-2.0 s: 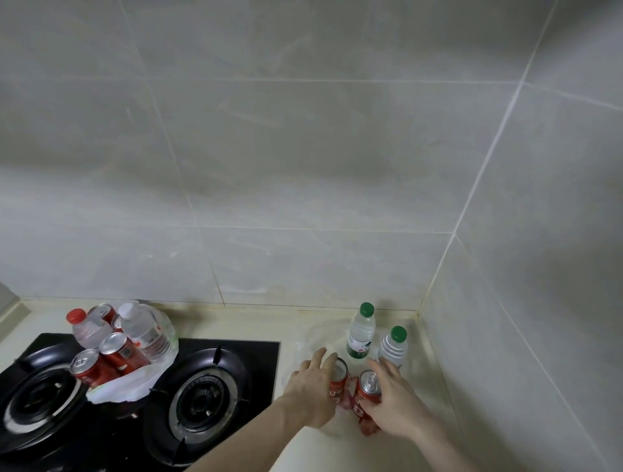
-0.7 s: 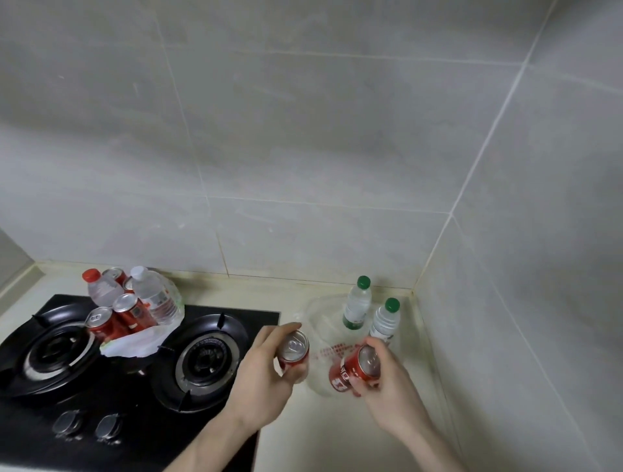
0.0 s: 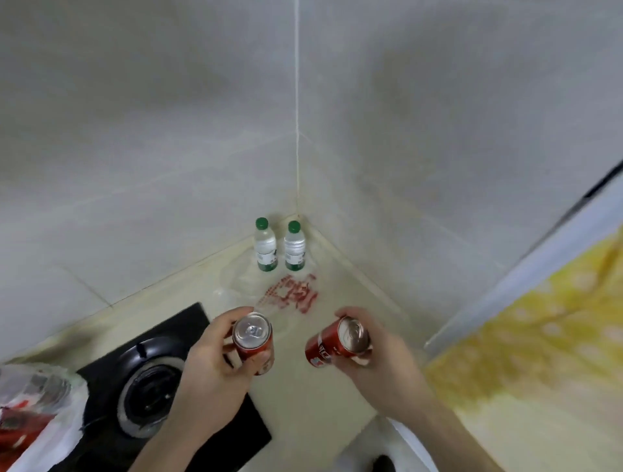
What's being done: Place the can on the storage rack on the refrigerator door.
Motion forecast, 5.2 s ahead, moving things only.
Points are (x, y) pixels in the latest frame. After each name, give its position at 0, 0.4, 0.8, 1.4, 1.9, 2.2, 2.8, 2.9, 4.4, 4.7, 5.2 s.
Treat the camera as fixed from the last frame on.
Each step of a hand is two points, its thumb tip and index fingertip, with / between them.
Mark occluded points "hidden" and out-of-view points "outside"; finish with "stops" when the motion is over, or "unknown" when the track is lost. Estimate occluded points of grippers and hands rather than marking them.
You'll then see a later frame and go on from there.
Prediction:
red cola can: (254, 344) (395, 369) outside hidden hidden hidden hidden hidden hidden hidden hidden
red cola can: (337, 343) (507, 454) outside hidden hidden hidden hidden hidden hidden hidden hidden
left hand: (264, 358)/(257, 318) (435, 427)/(448, 376) outside unknown
right hand: (335, 359)/(337, 317) outside/(545, 435) outside unknown

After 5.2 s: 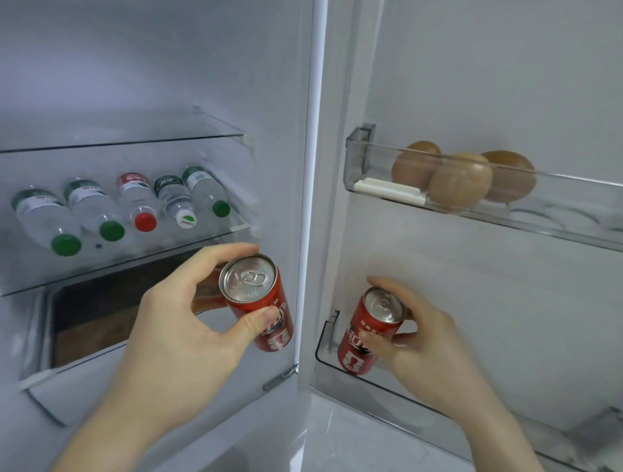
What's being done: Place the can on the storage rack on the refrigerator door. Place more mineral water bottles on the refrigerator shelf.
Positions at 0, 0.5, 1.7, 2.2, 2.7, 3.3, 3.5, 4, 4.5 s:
red cola can: (258, 302) (260, 311) (370, 340) (373, 331) (373, 331) hidden hidden hidden hidden
red cola can: (370, 331) (352, 338) hidden (347, 337) (347, 337) hidden hidden hidden hidden
left hand: (276, 324)/(259, 253) (310, 328)/(277, 258) (412, 354)/(409, 312) (345, 394)/(336, 334) outside unknown
right hand: (364, 339)/(368, 284) (343, 342)/(349, 287) (423, 366)/(411, 330) (445, 390)/(436, 367) outside unknown

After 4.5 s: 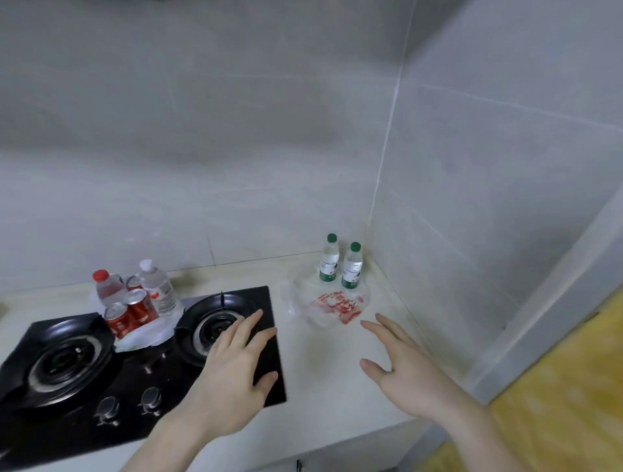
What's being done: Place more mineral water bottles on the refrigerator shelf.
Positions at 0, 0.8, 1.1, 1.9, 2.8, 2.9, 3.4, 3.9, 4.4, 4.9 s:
green-capped water bottle: (329, 259) (329, 259) (329, 259) (327, 274) (286, 297) (281, 305) (278, 324) (380, 394) outside hidden
green-capped water bottle: (351, 267) (351, 267) (351, 267) (351, 276) (334, 291) (330, 296) (339, 326) outside outside hidden
left hand: (276, 371)/(276, 323) (333, 265)/(326, 242) (331, 253)/(330, 230) (338, 248)/(333, 243) (283, 268)/(287, 267) (279, 272)/(282, 271) (288, 294)/(293, 290) (401, 377)/(415, 375) outside unknown
right hand: (362, 356)/(361, 316) (358, 253)/(362, 234) (352, 248)/(358, 231) (352, 261)/(352, 255) (330, 271)/(332, 266) (326, 272)/(327, 267) (332, 299)/(335, 296) (454, 435)/(466, 430) unknown

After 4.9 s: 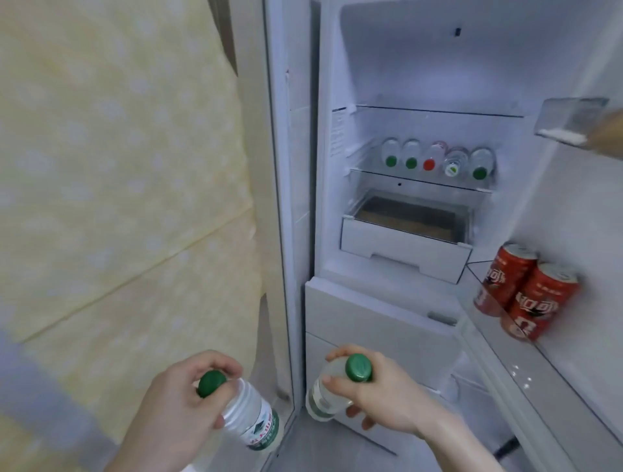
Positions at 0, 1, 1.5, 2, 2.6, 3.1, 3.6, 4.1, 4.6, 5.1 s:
green-capped water bottle: (242, 411) (356, 198) (358, 150) (365, 148) (372, 148) stops
green-capped water bottle: (336, 387) (418, 201) (427, 159) (427, 145) (427, 144) (430, 129) (444, 135) (456, 96) (486, 79) (489, 85)
left hand: (235, 389)/(241, 368) (336, 176)/(338, 173) (349, 138)/(352, 133) (362, 143)/(363, 138) (373, 154)/(380, 145) (375, 159)/(382, 151) (383, 146)/(385, 136) (393, 112)/(399, 102) (397, 123)/(402, 98) (395, 123)/(402, 95)
right hand: (323, 377)/(326, 360) (417, 214)/(429, 195) (426, 175)/(435, 157) (427, 158)/(439, 144) (427, 158)/(438, 142) (432, 143)/(445, 129) (445, 151)/(458, 132) (458, 115)/(479, 98) (482, 88)/(497, 69) (483, 102)/(504, 82)

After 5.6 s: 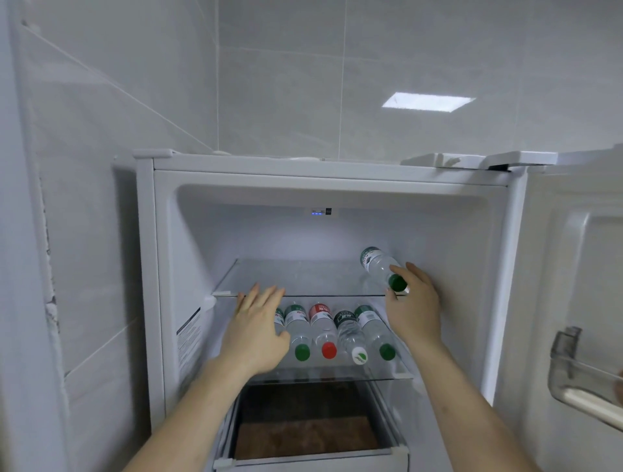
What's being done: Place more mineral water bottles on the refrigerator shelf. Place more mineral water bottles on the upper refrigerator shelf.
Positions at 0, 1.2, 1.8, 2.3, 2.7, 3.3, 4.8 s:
green-capped water bottle: (383, 269) (397, 295) hidden hidden hidden hidden hidden
left hand: (283, 323)/(282, 278) outside unknown
right hand: (392, 291)/(391, 267) outside unknown

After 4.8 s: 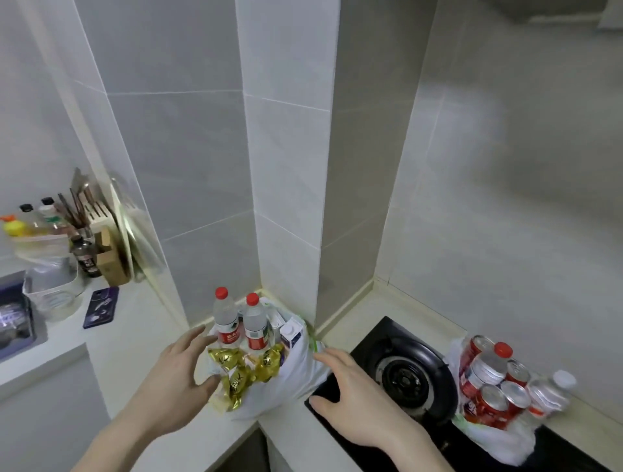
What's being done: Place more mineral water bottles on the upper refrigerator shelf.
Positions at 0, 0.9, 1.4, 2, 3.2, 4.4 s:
red-capped water bottle: (227, 319) (229, 321) (221, 304) (328, 359) hidden hidden
red-capped water bottle: (256, 326) (251, 325) (261, 311) (393, 437) hidden hidden
left hand: (219, 377)/(216, 334) (225, 298)/(222, 297) (218, 280)/(218, 272) (329, 343)/(339, 329) unknown
right hand: (310, 393)/(312, 347) (247, 307)/(250, 300) (259, 297)/(262, 287) (393, 420)/(409, 402) unknown

